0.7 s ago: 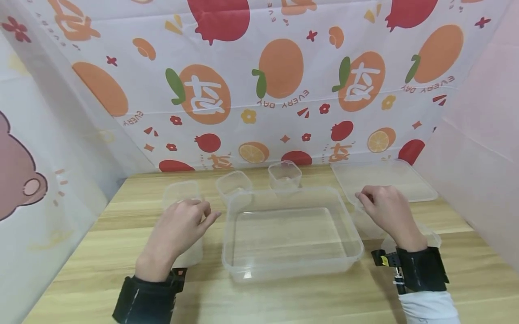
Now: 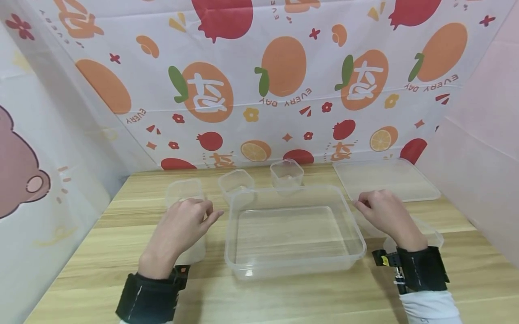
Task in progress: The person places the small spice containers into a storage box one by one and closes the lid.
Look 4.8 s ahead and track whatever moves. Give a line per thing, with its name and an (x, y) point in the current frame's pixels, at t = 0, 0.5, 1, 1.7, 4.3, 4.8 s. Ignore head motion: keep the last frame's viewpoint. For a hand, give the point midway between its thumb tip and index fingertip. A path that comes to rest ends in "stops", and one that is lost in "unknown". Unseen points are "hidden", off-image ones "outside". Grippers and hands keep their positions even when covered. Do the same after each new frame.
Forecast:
left hand: (201, 220) (199, 220) (198, 221) (171, 219) (147, 242) unknown
right hand: (343, 207) (337, 218) (338, 222) stops

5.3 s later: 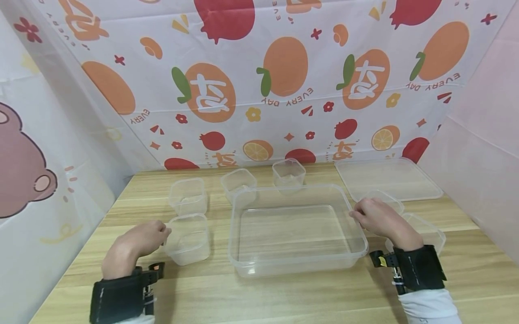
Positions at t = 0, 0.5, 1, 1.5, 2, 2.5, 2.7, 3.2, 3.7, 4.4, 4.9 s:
small clear plastic container: (188, 239) (192, 229) (193, 222) (195, 218) (196, 214) (197, 211) (198, 210) (198, 207) (205, 205) (225, 201) (232, 200)
left hand: (152, 237) (157, 227) (161, 217) (162, 217) (162, 214) (161, 204) (162, 204) (162, 207) (170, 204) (188, 203) (196, 203)

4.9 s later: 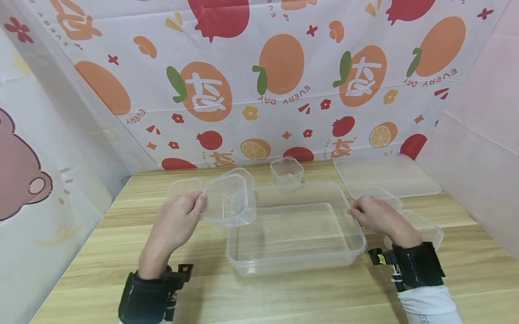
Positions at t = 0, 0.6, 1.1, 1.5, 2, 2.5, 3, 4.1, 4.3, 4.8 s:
small clear plastic container: (229, 200) (244, 201) (254, 200) (257, 198) (255, 200) (254, 203) (254, 206) (255, 211) stops
left hand: (193, 203) (203, 203) (214, 201) (218, 197) (217, 198) (217, 202) (219, 205) (225, 210) (225, 211) (235, 218)

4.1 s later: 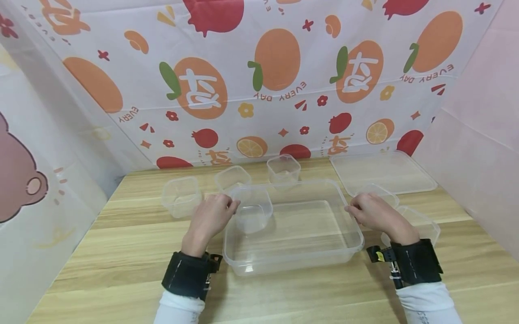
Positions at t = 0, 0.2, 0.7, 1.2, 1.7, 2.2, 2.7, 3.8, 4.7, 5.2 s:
left hand: (221, 209) (221, 210) (232, 217) (225, 222) (224, 222) (223, 219) (210, 201) (175, 202) (173, 203) (168, 206)

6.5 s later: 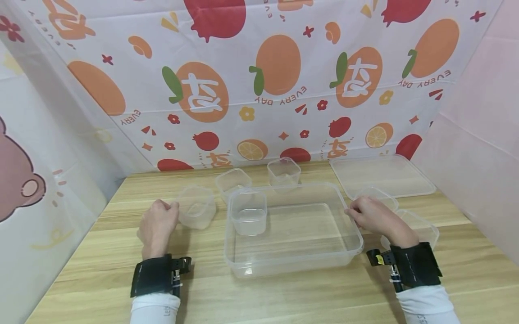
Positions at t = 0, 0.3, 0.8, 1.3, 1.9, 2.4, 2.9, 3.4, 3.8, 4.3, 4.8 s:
small clear plastic container: (196, 208) (197, 208) (197, 207) (195, 205) (188, 191) (190, 183) (194, 181) (199, 179) (205, 178) (211, 177) (219, 174)
left hand: (156, 209) (159, 212) (159, 214) (162, 215) (151, 206) (149, 200) (152, 198) (158, 198) (163, 198) (168, 198) (175, 195)

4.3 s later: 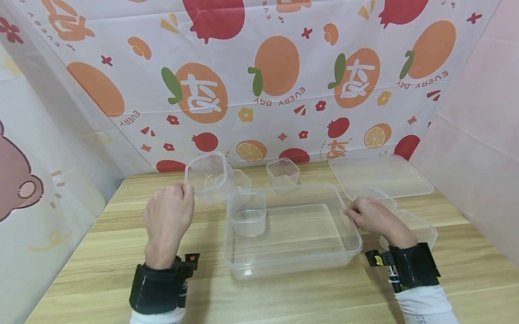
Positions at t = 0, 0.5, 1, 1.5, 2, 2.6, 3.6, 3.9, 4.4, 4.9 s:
small clear plastic container: (210, 177) (218, 174) (235, 172) (247, 174) (259, 175) (271, 175) (282, 188) (284, 191) (284, 197) (285, 204)
left hand: (167, 198) (174, 195) (194, 191) (207, 190) (217, 194) (227, 191) (243, 195) (247, 195) (249, 196) (252, 199)

